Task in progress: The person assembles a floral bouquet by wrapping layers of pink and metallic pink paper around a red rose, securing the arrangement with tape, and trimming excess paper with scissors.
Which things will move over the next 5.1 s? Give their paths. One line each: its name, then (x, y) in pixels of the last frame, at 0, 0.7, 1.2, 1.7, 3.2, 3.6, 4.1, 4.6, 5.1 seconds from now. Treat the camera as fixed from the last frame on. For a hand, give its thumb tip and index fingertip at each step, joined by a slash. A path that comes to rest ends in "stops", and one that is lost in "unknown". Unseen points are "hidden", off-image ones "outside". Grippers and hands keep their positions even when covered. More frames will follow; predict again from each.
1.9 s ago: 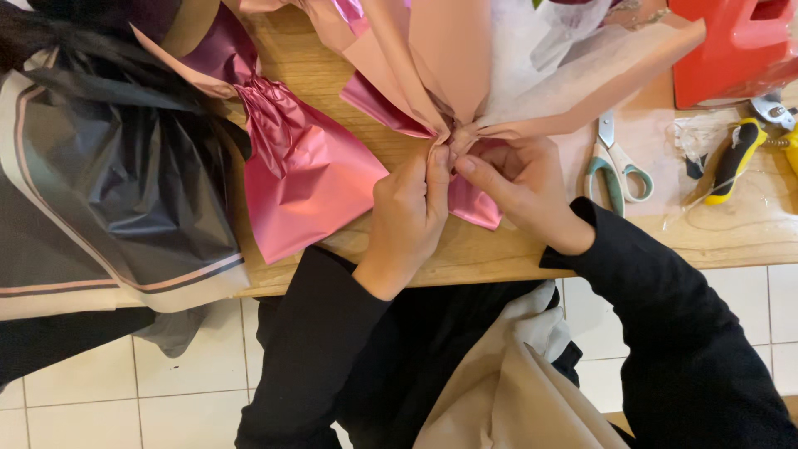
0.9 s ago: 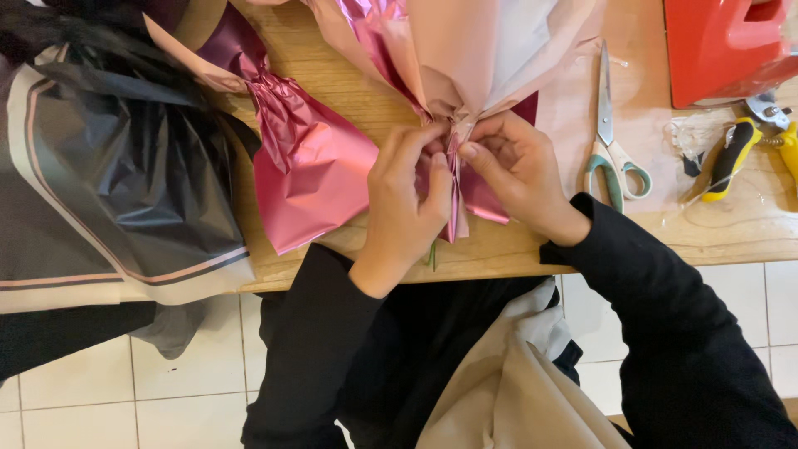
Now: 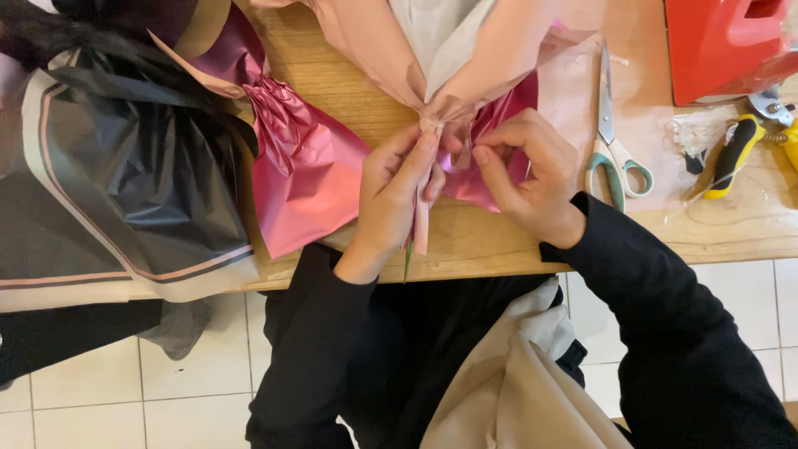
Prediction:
red rose bouquet wrapped in pink paper: (434, 56) (452, 66) (411, 63) (441, 68) (487, 32) (472, 57) (471, 64) (475, 67) (436, 54)
white and teal scissors: (606, 140) (609, 148) (622, 146) (648, 172) (740, 194) (696, 222) (712, 224) (731, 255) (584, 281)
translucent pale pink sheet: (598, 110) (598, 110) (598, 110) (607, 115) (602, 134) stops
left hand: (433, 133)/(453, 130) (425, 141)/(487, 156) (432, 165)/(449, 152) (419, 157)/(462, 185) (536, 122)/(548, 150) (524, 162)/(535, 189) (514, 170)/(526, 197) (522, 173)/(535, 189) (420, 152)/(430, 142)
right hand: (478, 145)/(482, 140) (611, 186)/(633, 159) (635, 189)/(647, 152) (659, 220)/(684, 184) (743, 264)/(717, 204) (678, 270)/(728, 222) (693, 264)/(723, 224) (720, 301)/(702, 244) (567, 319)/(572, 278)

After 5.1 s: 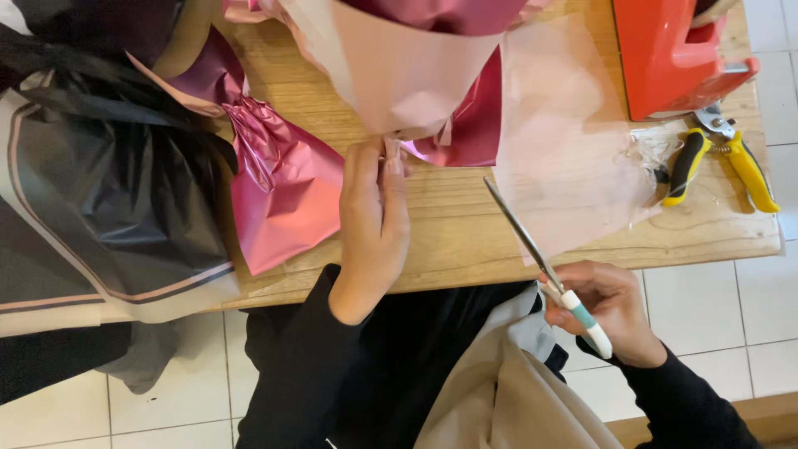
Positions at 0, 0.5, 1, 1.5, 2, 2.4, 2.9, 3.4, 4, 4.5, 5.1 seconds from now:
red rose bouquet wrapped in pink paper: (405, 69) (388, 67) (395, 80) (394, 86) (387, 90) (392, 92) (390, 86) (381, 85) (388, 84) (386, 84) (394, 82)
white and teal scissors: (555, 282) (458, 252) (444, 249) (456, 250) (440, 256) (448, 259) (447, 253) (432, 247) (484, 236) (441, 246) (459, 252)
left hand: (394, 161)/(404, 151) (388, 167)/(386, 148) (384, 166)/(391, 156) (403, 173)/(405, 166) (399, 167)/(403, 168) (404, 173)/(400, 165) (412, 173)/(410, 168) (413, 174)/(412, 177) (416, 171)/(419, 175) (417, 174)/(417, 180) (415, 172)/(417, 172)
right hand: (541, 319)/(544, 279) (509, 308)/(473, 255) (491, 303)/(446, 273) (490, 301)/(461, 272) (470, 313)/(441, 290) (479, 307)/(447, 290) (468, 297)/(446, 277) (439, 288)/(458, 258) (512, 289)/(488, 270) (473, 263)/(477, 245) (472, 287)/(482, 260)

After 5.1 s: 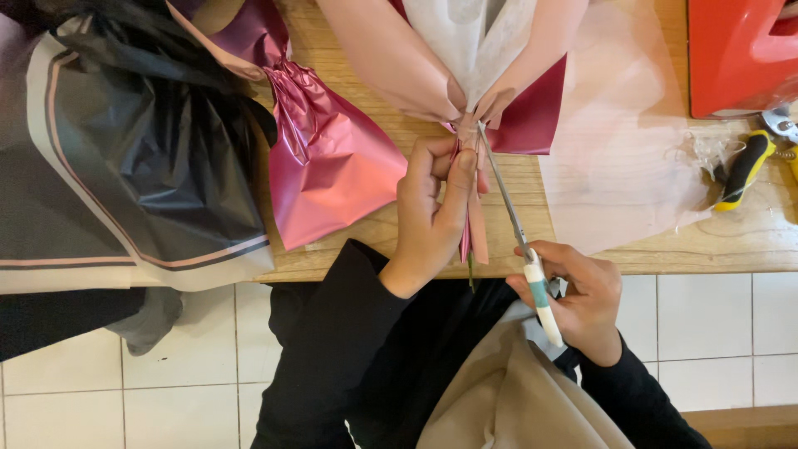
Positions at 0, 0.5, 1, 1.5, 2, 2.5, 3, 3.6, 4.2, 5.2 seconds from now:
red rose bouquet wrapped in pink paper: (459, 56) (445, 54) (495, 59) (631, 93) (646, 96) (649, 107) (644, 104) (640, 124) (692, 187) (583, 82)
white and teal scissors: (524, 246) (618, 188) (602, 187) (579, 258) stops
folded peach and metallic pink paper piece: hidden hidden hidden hidden hidden hidden hidden (714, 182) (719, 288) (669, 108)
scrap of clear tape: hidden hidden hidden hidden (519, 171) (529, 185) hidden hidden hidden (596, 235)
left hand: (470, 156)/(471, 156) (450, 147)/(449, 141) (455, 151)/(464, 151) (513, 180)/(503, 164) (516, 186)/(504, 172) (514, 187)/(510, 176) (503, 180)/(499, 170) (524, 205)/(533, 209) (541, 255)/(541, 249) (482, 179)/(484, 187)
right hand: (509, 280)/(523, 254) (611, 206)/(640, 186) (599, 211)/(626, 176) (546, 188)/(554, 168) (523, 172)/(534, 174) (522, 197)/(532, 197) (490, 214)/(504, 204) (531, 188)/(526, 153) (513, 248)/(517, 195) (578, 234)/(598, 227)

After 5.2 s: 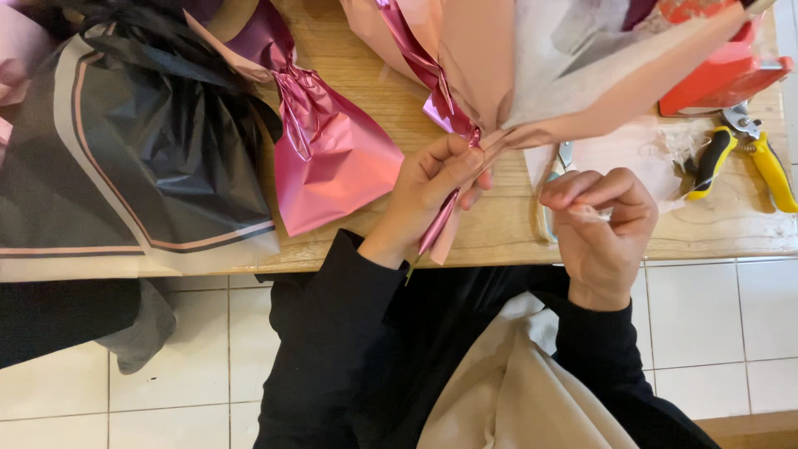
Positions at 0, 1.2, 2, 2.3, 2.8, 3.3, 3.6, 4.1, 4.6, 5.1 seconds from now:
red rose bouquet wrapped in pink paper: (567, 69) (581, 90) (546, 57) (556, 67) (582, 86) (577, 85) (598, 74) (566, 62) (478, 35) (500, 53)
white and teal scissors: (560, 168) (560, 168) (560, 168) (560, 168) (560, 168) (560, 168) (560, 168) (560, 168) (560, 168) (582, 155)
folded peach and metallic pink paper piece: (642, 87) (724, 117) (630, 86) (639, 95) (703, 129) (681, 109) (709, 76) (675, 109) (642, 101) (642, 114)
scrap of clear tape: (586, 212) hidden (679, 139) (681, 139) hidden hidden hidden hidden hidden hidden
left hand: (481, 159)/(483, 168) (495, 177)/(497, 176) (483, 160)/(481, 159) (494, 163)/(485, 157) (495, 178)/(496, 173) (503, 178)/(488, 157) (506, 181)/(492, 154) (494, 168)/(475, 143) (445, 143)/(457, 141) (445, 147)/(471, 139)
right hand: (570, 212)/(588, 205) (676, 164)/(684, 165) (692, 136)/(694, 134) (703, 131)/(706, 133) (728, 140)/(735, 133) (527, 194)/(532, 171) (514, 163)/(519, 145) (537, 163)/(541, 160) (608, 156)/(620, 159) (550, 204)/(569, 192)

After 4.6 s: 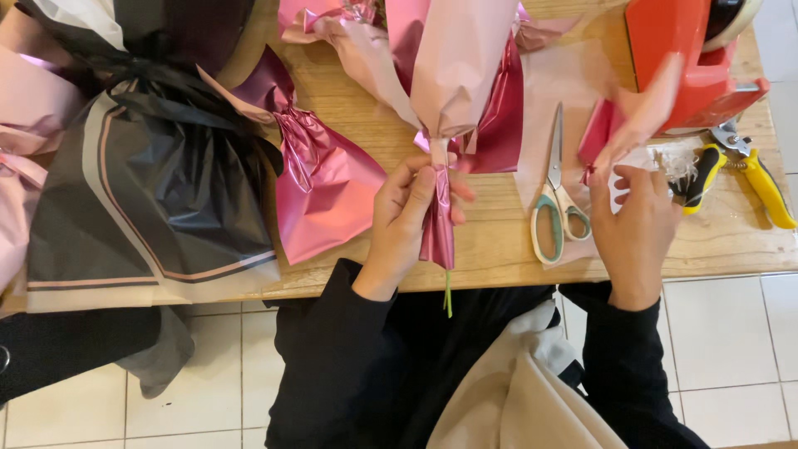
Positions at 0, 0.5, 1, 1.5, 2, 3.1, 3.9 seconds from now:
red rose bouquet wrapped in pink paper: (455, 75) (477, 89) (443, 92) (488, 114) (468, 128) (461, 80) (459, 101)
white and teal scissors: (554, 187) (541, 185) (548, 200) (553, 273) (561, 294) (500, 332) (446, 240)
left hand: (431, 172)/(443, 170) (432, 175)/(456, 167) (452, 184)/(445, 172) (453, 182)/(441, 162) (447, 187)/(415, 124) (442, 182)/(428, 171) (437, 171)/(423, 158)
right hand: (596, 175)/(609, 178) (544, 223)/(562, 211) (563, 223)/(578, 211) (572, 239)/(591, 233) (569, 249)/(581, 218) (562, 300)/(534, 258) (526, 320)/(488, 284)

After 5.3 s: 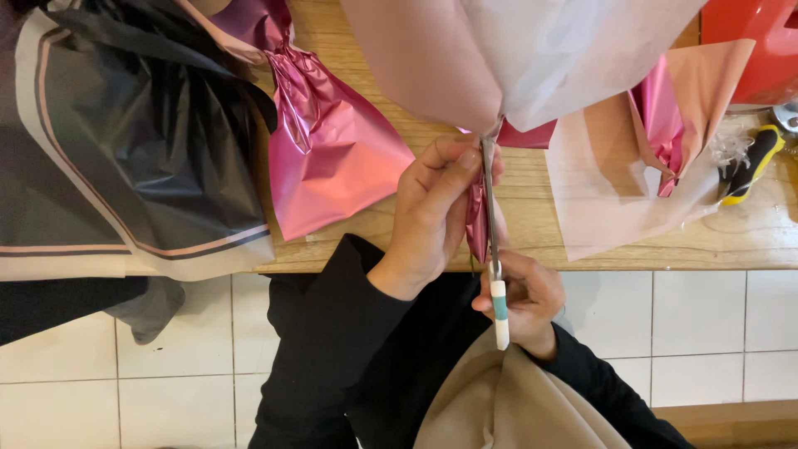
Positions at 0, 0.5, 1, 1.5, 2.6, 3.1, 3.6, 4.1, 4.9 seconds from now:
red rose bouquet wrapped in pink paper: (499, 60) (495, 57) (519, 67) (522, 59) (518, 63) (545, 69) (537, 65) (502, 65) (488, 72)
white and teal scissors: (495, 249) (509, 256) (588, 234) (555, 270) (559, 252) (569, 235) (526, 261) (506, 244) (557, 250)
left hand: (475, 156)/(475, 152) (472, 150)/(476, 150) (488, 161)/(493, 156) (489, 155)/(483, 135) (490, 166)/(493, 152) (490, 170)/(498, 162) (501, 162)/(493, 130) (483, 159)/(477, 149) (477, 165)/(475, 156)
right hand: (474, 305)/(487, 258) (501, 300)/(486, 275) (641, 269)/(572, 290) (586, 325)/(521, 293) (595, 313)/(521, 279) (624, 256)/(564, 285) (517, 310)/(520, 263) (481, 273)/(525, 243) (619, 298)/(537, 283)

